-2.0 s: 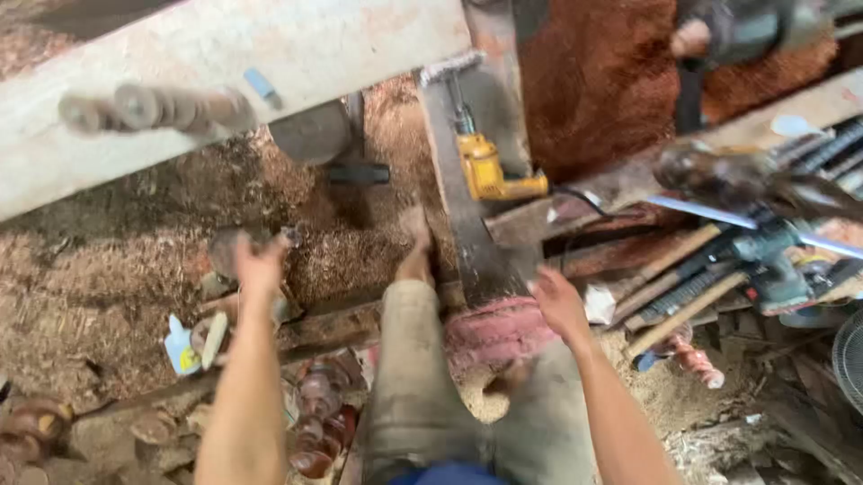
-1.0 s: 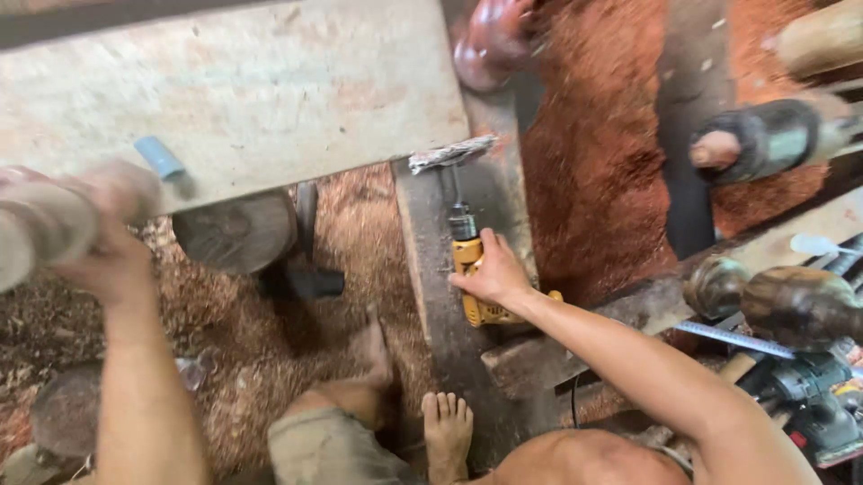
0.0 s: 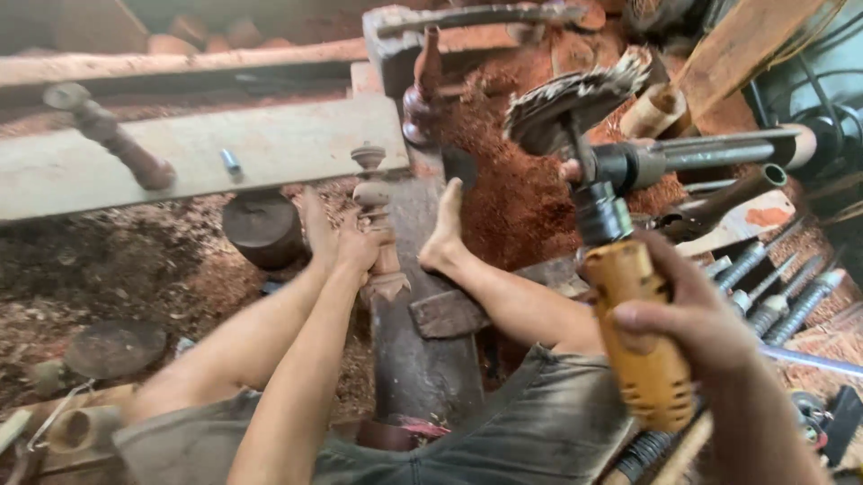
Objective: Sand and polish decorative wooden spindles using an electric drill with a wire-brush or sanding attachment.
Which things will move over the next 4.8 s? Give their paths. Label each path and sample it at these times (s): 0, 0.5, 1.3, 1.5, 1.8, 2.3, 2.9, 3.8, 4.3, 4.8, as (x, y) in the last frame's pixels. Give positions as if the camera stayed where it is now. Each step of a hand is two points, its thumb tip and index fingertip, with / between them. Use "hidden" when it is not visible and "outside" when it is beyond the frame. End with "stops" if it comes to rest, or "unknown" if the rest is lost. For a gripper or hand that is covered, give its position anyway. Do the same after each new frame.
yellow electric drill with sanding wheel: (623, 269) (544, 333) (504, 301) (466, 311) (402, 337) (436, 359) (440, 370) (431, 349) (466, 351) (435, 321)
turned wooden spindle with ball and crown end: (379, 226) (387, 211) (445, 193) (448, 174) stops
left hand: (389, 236)/(365, 209) (404, 223)/(391, 216) (449, 244)/(418, 225) (432, 289)/(461, 283) (412, 336)/(412, 314) (449, 348)/(445, 343) (456, 367)/(454, 359) (443, 342)/(441, 336) (481, 345)/(473, 331) (451, 319)/(447, 306)
right hand: (615, 320)/(614, 254) (553, 369)/(556, 318) (499, 326)/(516, 284) (445, 351)/(486, 281) (452, 426)/(445, 345) (489, 461)/(486, 377) (498, 473)/(492, 386) (480, 440)/(476, 359) (492, 449)/(505, 374) (474, 414)/(480, 338)

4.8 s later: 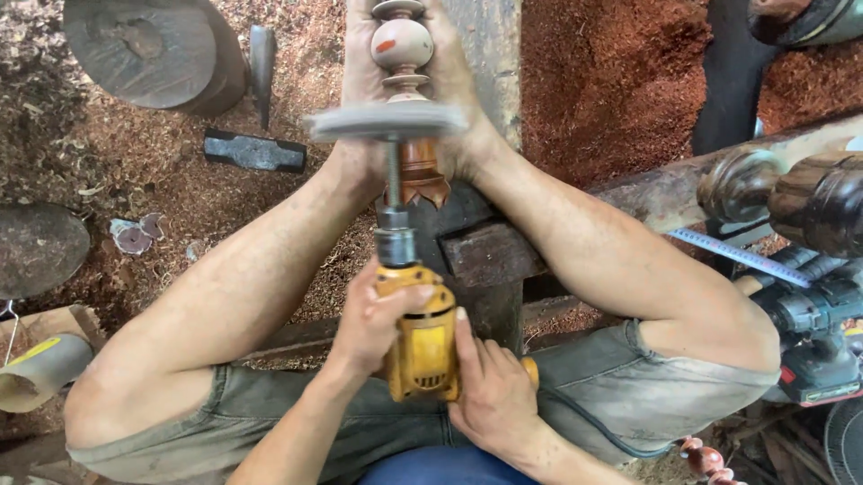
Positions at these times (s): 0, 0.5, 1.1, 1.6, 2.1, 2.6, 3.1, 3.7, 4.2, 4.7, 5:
yellow electric drill with sanding wheel: (410, 290) (405, 257) (390, 290) (414, 241) (390, 249) (400, 242) (387, 229) (366, 200) (381, 188) (402, 176) (380, 185)
left hand: (429, 293)/(424, 273) (418, 251)/(415, 240) (398, 289)/(400, 277) (434, 235)/(426, 221) (400, 248)/(404, 212) (415, 239)/(416, 215) (400, 222)/(399, 208) (384, 191)/(379, 154) (394, 180)/(391, 180) (413, 173)/(410, 165) (392, 175)/(391, 162)
right hand: (460, 392)/(468, 309) (455, 363)/(460, 278) (453, 391)/(447, 302) (438, 364)/(465, 273) (439, 356)/(443, 272) (443, 349)/(451, 270) (446, 337)/(443, 253) (428, 313)/(428, 222) (437, 308)/(438, 216) (436, 302)/(452, 207) (440, 304)/(439, 209)

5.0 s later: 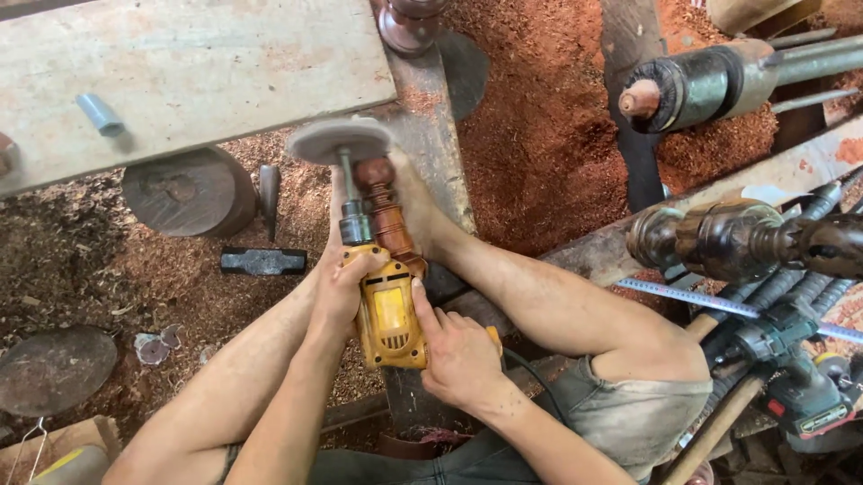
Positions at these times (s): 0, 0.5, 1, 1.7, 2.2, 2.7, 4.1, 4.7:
yellow electric drill with sanding wheel: (372, 267) (368, 233) (363, 236) (368, 247) (370, 249) (379, 262) (383, 297) (421, 294)
left hand: (381, 258)/(380, 248) (374, 220)/(374, 214) (368, 219)/(368, 215) (381, 239)/(375, 232) (380, 240)/(377, 232) (391, 255)/(385, 246) (399, 292)/(392, 283) (434, 287)/(426, 276)
right hand: (434, 361)/(422, 280) (418, 330)/(416, 251) (418, 326)/(411, 244) (415, 335)/(415, 261) (421, 341)/(418, 263) (421, 360)/(424, 279) (429, 394)/(429, 317) (466, 397)/(463, 312)

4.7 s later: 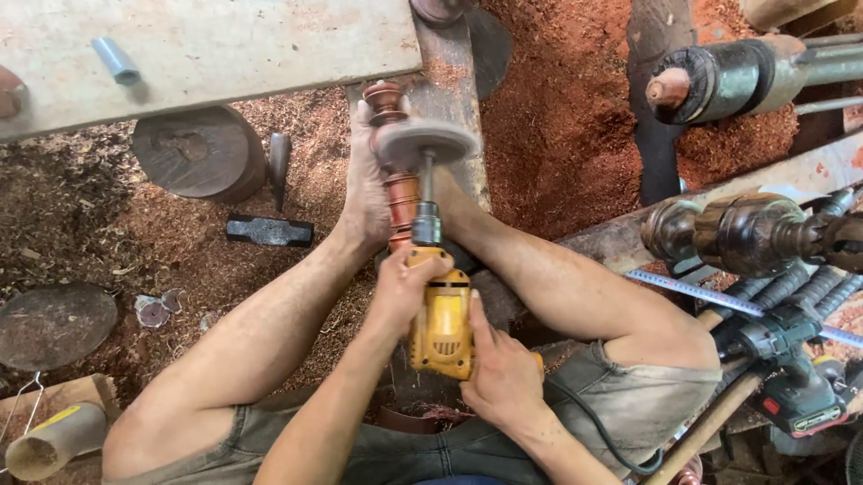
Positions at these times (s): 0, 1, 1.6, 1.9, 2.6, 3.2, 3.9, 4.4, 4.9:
yellow electric drill with sanding wheel: (433, 269) (423, 289) (398, 312) (453, 327) (421, 362) (475, 372) (414, 376) (428, 354) (361, 368)
left hand: (447, 263)/(438, 252) (431, 286)/(426, 275) (402, 302)/(401, 297) (460, 319)/(450, 309) (428, 351)/(427, 342) (490, 367)/(480, 354) (419, 369)/(417, 357) (439, 352)/(433, 339) (358, 352)/(353, 344)
right hand: (473, 374)/(475, 290) (467, 388)/(465, 311) (462, 408)/(445, 323) (495, 432)/(494, 346) (490, 460)/(470, 369) (521, 477)/(528, 389) (492, 462)/(466, 379) (473, 419)/(483, 349) (422, 250)/(413, 230)

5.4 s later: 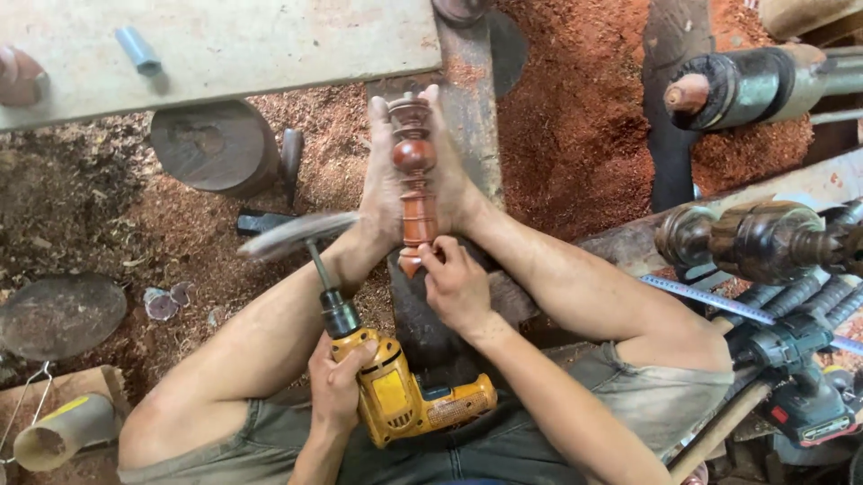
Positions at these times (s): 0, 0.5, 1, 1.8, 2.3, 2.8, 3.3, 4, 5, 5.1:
yellow electric drill with sanding wheel: (367, 356) (368, 340) (360, 343) (363, 332) (383, 235) (403, 199) (443, 204) (435, 209) (399, 217) (410, 212)
turned wooden spindle with ball and crown end: (415, 183) (415, 172) (407, 166) (406, 168) (413, 152) stops
left hand: (370, 344)/(363, 334) (373, 326)/(366, 313) (364, 329)/(357, 318) (367, 318)/(360, 305) (391, 219)/(381, 217) (415, 183)/(405, 174) (461, 190)/(442, 186) (453, 199)/(437, 196) (411, 202)/(400, 185) (423, 199)/(410, 190)
right hand: (432, 268)/(422, 244) (426, 238)/(439, 229) (403, 238)/(429, 225) (404, 243)/(427, 231) (416, 355)/(438, 246) (446, 296)/(452, 219) (461, 293)/(483, 230) (446, 298)/(476, 237) (444, 310)/(446, 234) (451, 305)/(456, 232)

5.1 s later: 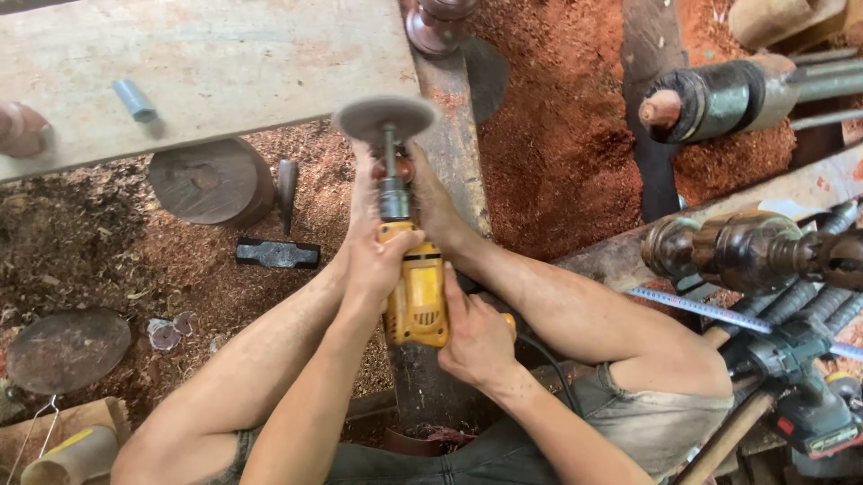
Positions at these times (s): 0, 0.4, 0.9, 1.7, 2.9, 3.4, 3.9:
yellow electric drill with sanding wheel: (405, 245) (431, 241) (390, 250) (411, 271) (389, 296) (437, 290) (394, 303)
left hand: (417, 233)/(404, 224) (447, 228)/(435, 220) (400, 241)/(394, 219) (423, 261)/(416, 252) (399, 287)/(395, 275) (449, 282)/(437, 273) (403, 296)/(396, 286)
right hand: (450, 335)/(451, 264) (464, 328)/(474, 261) (446, 339)/(439, 266) (451, 368)/(456, 292) (447, 385)/(438, 308) (462, 385)/(476, 314) (446, 397)/(440, 318)

